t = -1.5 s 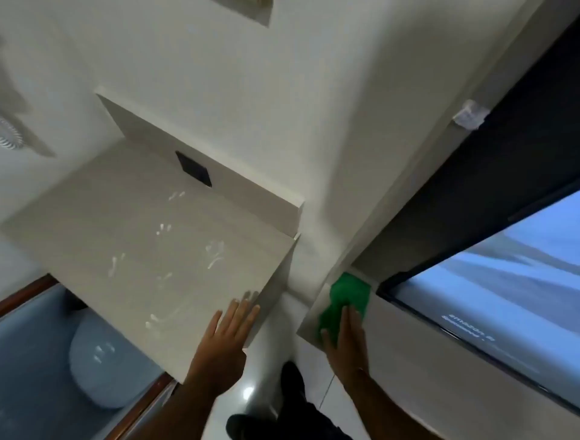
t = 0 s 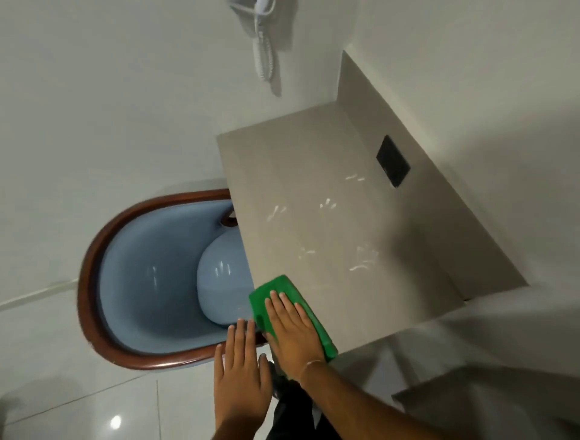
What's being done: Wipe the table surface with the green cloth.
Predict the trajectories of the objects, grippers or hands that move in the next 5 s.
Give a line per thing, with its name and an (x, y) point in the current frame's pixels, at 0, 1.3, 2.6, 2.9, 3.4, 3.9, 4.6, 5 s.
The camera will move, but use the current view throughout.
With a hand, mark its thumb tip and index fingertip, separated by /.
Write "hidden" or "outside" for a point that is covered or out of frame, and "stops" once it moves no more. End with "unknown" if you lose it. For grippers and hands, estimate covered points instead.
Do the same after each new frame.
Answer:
green cloth: (288, 314) (339, 244) (335, 180) (374, 195) (372, 205) (369, 192) (274, 188) (318, 173)
left hand: (261, 353)/(247, 319) (287, 297)/(270, 276) (291, 286)/(279, 266) (291, 286)/(278, 268) (285, 266)/(273, 247) (280, 237)/(266, 219) stops
right hand: (268, 333)/(272, 298) (327, 255)/(322, 233) (323, 179)/(325, 163) (362, 194)/(371, 178) (359, 202)/(369, 184) (356, 189)/(369, 174) (264, 194)/(260, 178) (308, 175)/(310, 158)

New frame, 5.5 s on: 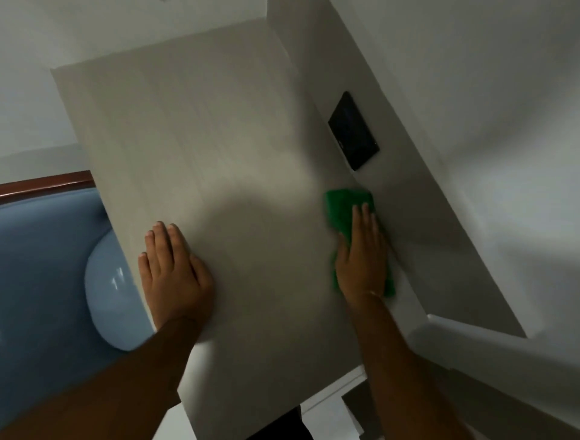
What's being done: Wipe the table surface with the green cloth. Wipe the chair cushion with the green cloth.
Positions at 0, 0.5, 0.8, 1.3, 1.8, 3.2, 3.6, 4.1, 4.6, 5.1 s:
green cloth: (359, 239) (381, 289) (346, 225) (242, 216) (258, 303) outside outside (73, 407) (9, 307) (127, 262)
left hand: (191, 256)/(165, 227) (192, 260)/(166, 229) (190, 259)/(163, 230) (192, 257)/(168, 228) (199, 258)/(167, 226) outside outside outside outside outside
right hand: (345, 236)/(360, 209) (363, 276)/(382, 252) (327, 217)/(342, 192) (226, 230)/(223, 196) (238, 318)/(235, 273) outside outside/(2, 287) (56, 403)/(55, 376) (0, 307)/(20, 283) (125, 268)/(127, 242)

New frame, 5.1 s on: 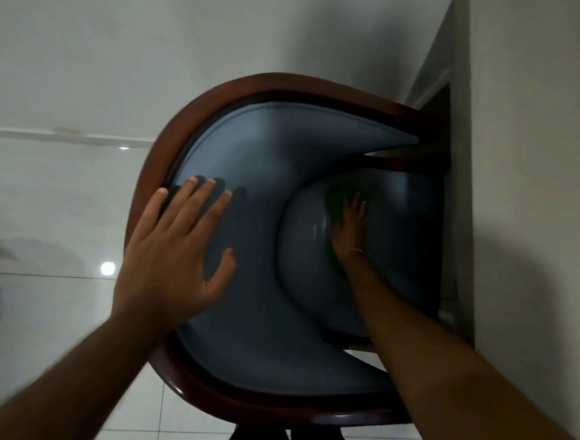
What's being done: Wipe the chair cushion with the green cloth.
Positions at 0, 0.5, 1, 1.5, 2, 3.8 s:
green cloth: (343, 218) (319, 265) (296, 268) (361, 257) (349, 249) (381, 248)
right hand: (340, 222)/(352, 197) (301, 294)/(283, 271) (294, 260)/(296, 249) (365, 240)/(363, 236) (336, 250)/(353, 225) (373, 233)/(388, 220)

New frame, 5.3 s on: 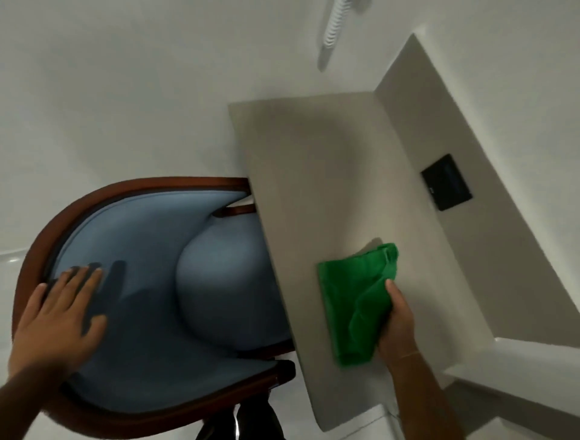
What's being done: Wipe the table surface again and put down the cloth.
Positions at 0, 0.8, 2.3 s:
green cloth: (355, 301) (327, 309) outside
left hand: (99, 319)/(97, 272) (235, 408)/(245, 348) (430, 436)/(435, 374)
right hand: (379, 278)/(360, 275) (344, 313)/(348, 306) outside

